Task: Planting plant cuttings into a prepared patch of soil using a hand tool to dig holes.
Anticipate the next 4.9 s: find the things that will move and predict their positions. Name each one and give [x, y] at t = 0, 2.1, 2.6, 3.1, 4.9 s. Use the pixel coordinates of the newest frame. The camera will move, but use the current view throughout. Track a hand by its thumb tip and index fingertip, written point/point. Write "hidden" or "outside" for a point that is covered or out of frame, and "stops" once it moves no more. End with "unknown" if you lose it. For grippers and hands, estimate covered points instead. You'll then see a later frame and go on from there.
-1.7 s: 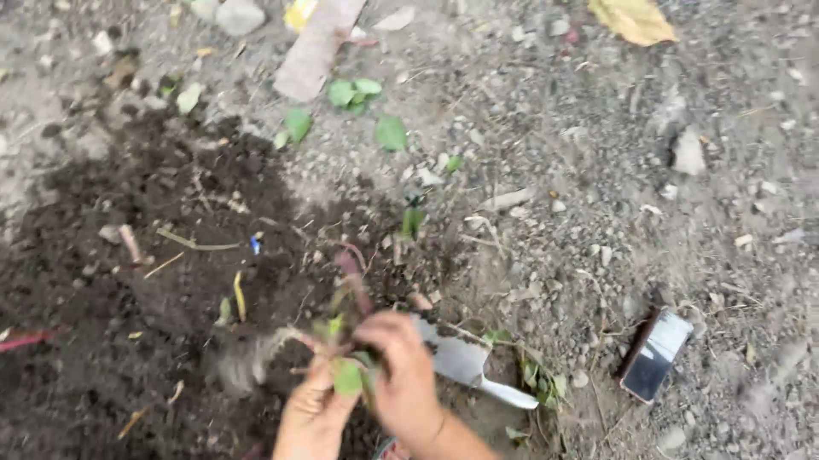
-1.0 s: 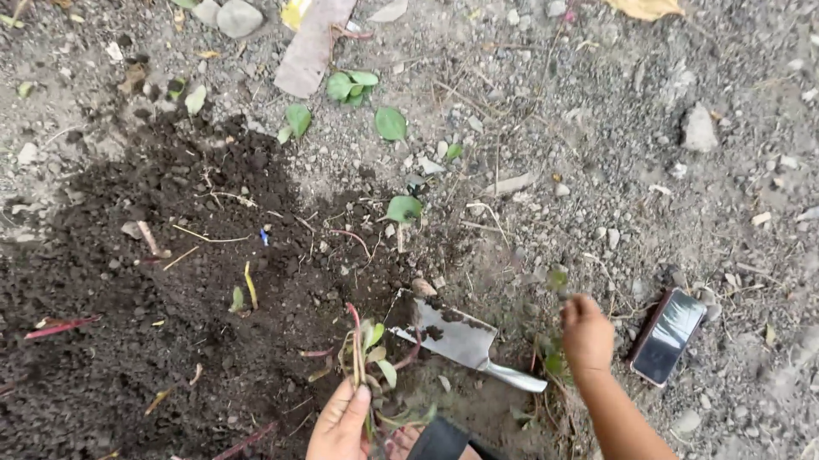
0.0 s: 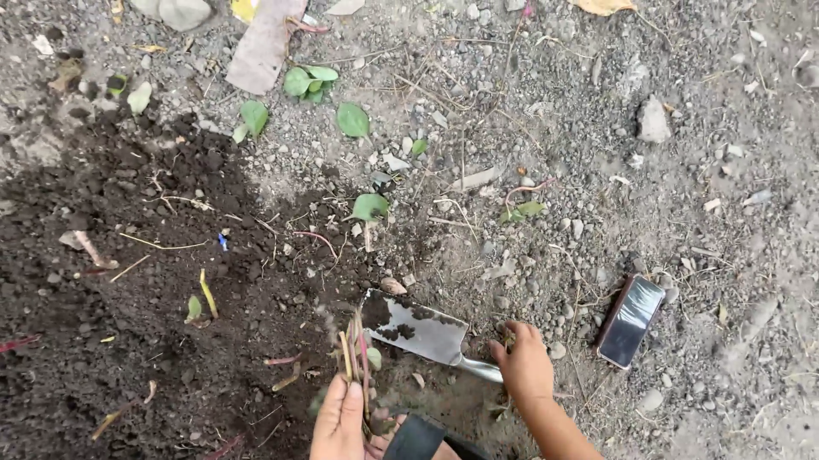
steel cleaver: [429, 336] [460, 270] [434, 265] hidden outside
bunch of leafy vine cuttings: [357, 364] hidden outside outside outside
right hand: [488, 341]/[501, 323] [437, 344]/[443, 351] [400, 308]/[417, 316] unknown

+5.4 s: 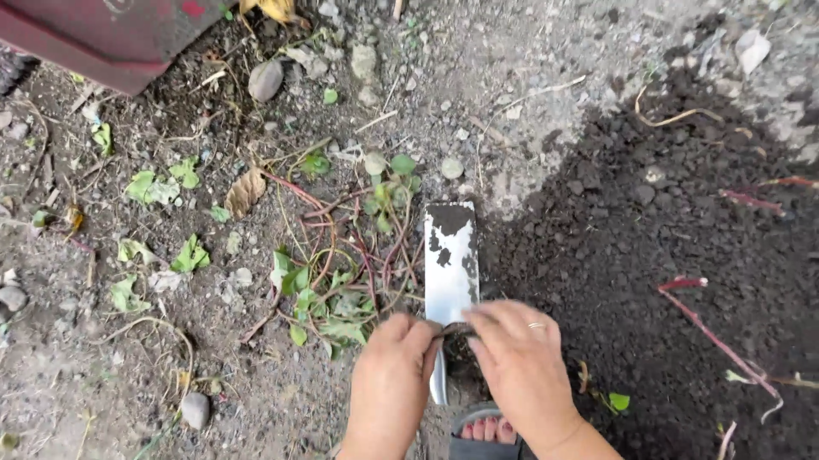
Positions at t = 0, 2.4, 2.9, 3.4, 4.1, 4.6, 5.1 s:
steel cleaver: [449, 281] hidden hidden [552, 395] [575, 415] [618, 393] [672, 365]
bare red stem cutting: hidden [523, 313] [511, 351] [521, 353] [534, 338] [554, 332] [553, 363]
left hand: [438, 338]/[434, 329] [527, 325]/[530, 319] [519, 327]/[528, 320] [503, 327]/[514, 321] [507, 321]/[515, 309] [529, 319]/[528, 316] [512, 335]/[526, 331]

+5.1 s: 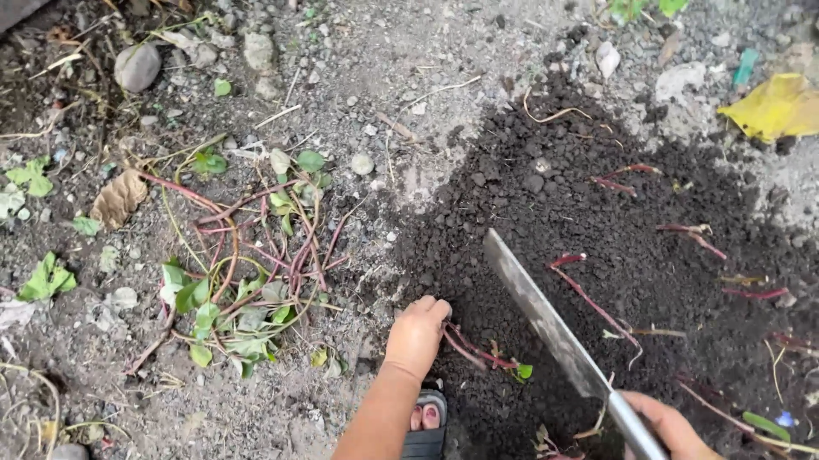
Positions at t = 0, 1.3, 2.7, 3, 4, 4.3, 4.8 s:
steel cleaver: [563, 335] [523, 328] [549, 338] [534, 330] [538, 333] [537, 327] [553, 320]
bare red stem cutting: [467, 348] [467, 332] [481, 324] [481, 324] [473, 311] [478, 321] [478, 321]
left hand: [429, 326]/[442, 321] [440, 319]/[442, 309] [450, 340]/[435, 280] [463, 340]/[457, 291] [445, 312]/[451, 294] [455, 320]/[449, 283] [457, 335]/[442, 278]
right hand: [627, 453]/[620, 389] [589, 388]/[559, 332] [610, 402]/[595, 347] [588, 397]/[571, 341] [608, 413]/[584, 347] [602, 410]/[580, 342] [620, 408]/[600, 340]

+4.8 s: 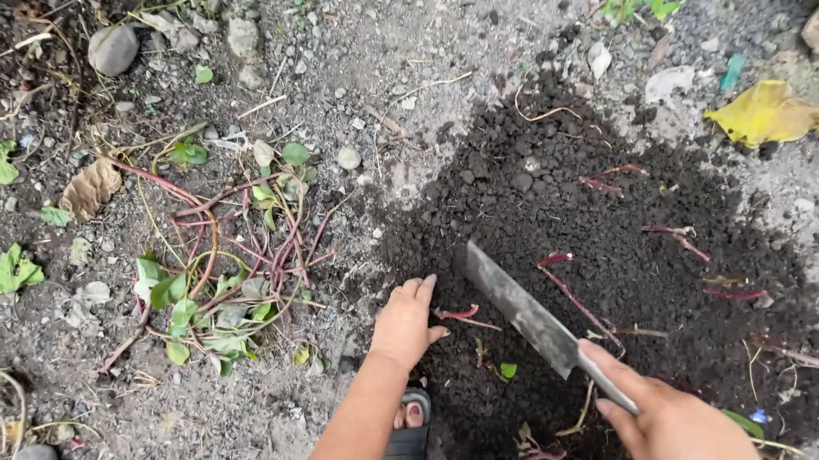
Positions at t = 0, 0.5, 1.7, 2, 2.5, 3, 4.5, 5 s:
steel cleaver: [537, 319] [540, 326] [536, 334] [533, 329] [520, 322] [537, 322] [534, 332] [519, 338]
left hand: [442, 333]/[428, 275] [416, 322]/[417, 297] [432, 330]/[437, 293] [443, 340]/[429, 284] [432, 341]/[417, 285] [437, 327]/[438, 294] [440, 318]/[445, 310] [440, 312]/[438, 309]
right hand: [601, 408]/[583, 341] [607, 410]/[589, 341] [602, 424]/[585, 353] [600, 419]/[581, 351] [595, 395]/[571, 332] [598, 413]/[578, 346] [603, 418]/[580, 350] [573, 416]/[562, 360]

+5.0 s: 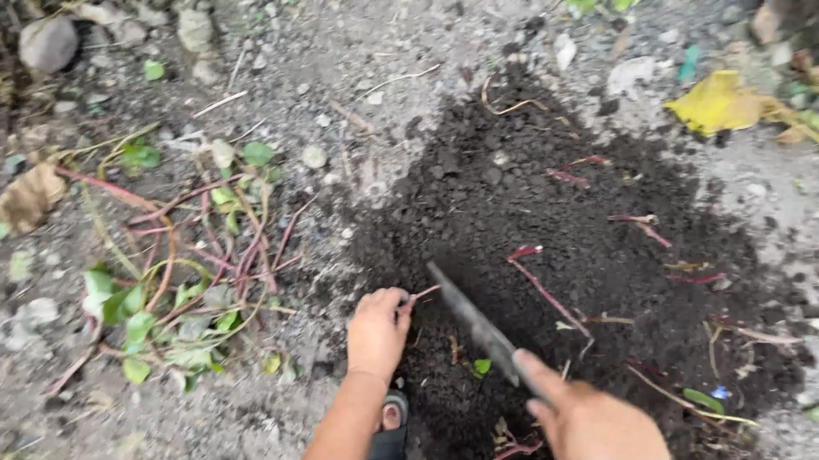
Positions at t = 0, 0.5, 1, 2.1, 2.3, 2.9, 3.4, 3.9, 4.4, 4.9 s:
steel cleaver: [484, 330] [493, 319] [479, 320] [499, 308] [469, 329] [495, 323] [493, 294] [506, 294] [491, 263] [516, 289]
bare red stem cutting: [417, 296] [421, 299] [405, 302] [418, 324] [406, 302] [418, 294] [439, 304] stops
left hand: [407, 307]/[405, 304] [404, 312]/[403, 306] [399, 316]/[398, 305] [407, 318]/[406, 303] [402, 305]/[407, 302] [404, 309]/[402, 285] [408, 328]/[391, 280] [374, 323]/[360, 265] [374, 300]/[366, 273] [380, 289]/[403, 247]
right hand: [536, 404]/[526, 348] [541, 407]/[531, 354] [519, 400]/[508, 344] [542, 409]/[541, 343] [518, 425]/[513, 361] [549, 408]/[539, 349] [539, 406]/[526, 341] [542, 391]/[540, 325] [548, 368]/[529, 306] [543, 384]/[547, 319]

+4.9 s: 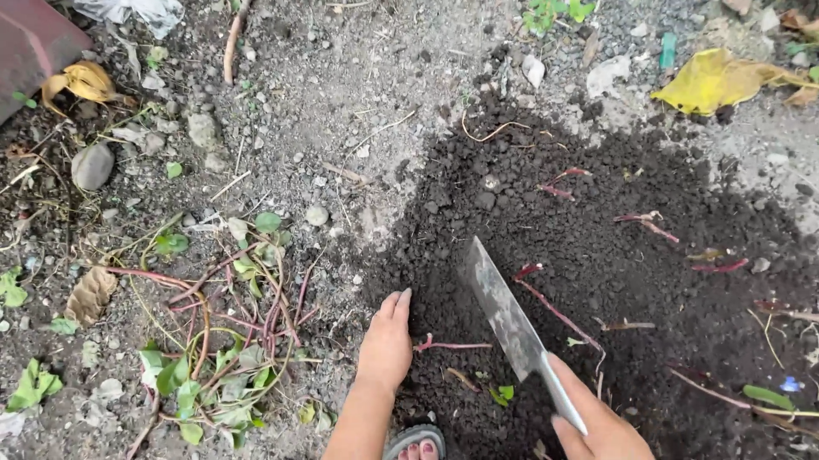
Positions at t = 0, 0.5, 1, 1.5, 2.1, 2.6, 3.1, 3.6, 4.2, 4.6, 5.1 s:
steel cleaver: [512, 319] [506, 304] [491, 298] [498, 305] [524, 302] [501, 305] [498, 308] [496, 311] [467, 296] [461, 299] [459, 296]
left hand: [390, 334]/[406, 290] [415, 293]/[400, 244] [442, 283]/[434, 234] [423, 281]/[443, 249] [422, 265]/[417, 240] [423, 280]/[421, 240] [419, 280]/[416, 243] [424, 276]/[425, 247] [332, 307]/[330, 295] [266, 324]/[252, 311] [233, 297]/[225, 292]
right hand: [551, 414]/[548, 346] [539, 381]/[540, 331] [537, 363]/[538, 325] [521, 381]/[529, 339] [540, 386]/[543, 323] [555, 384]/[551, 345] unknown

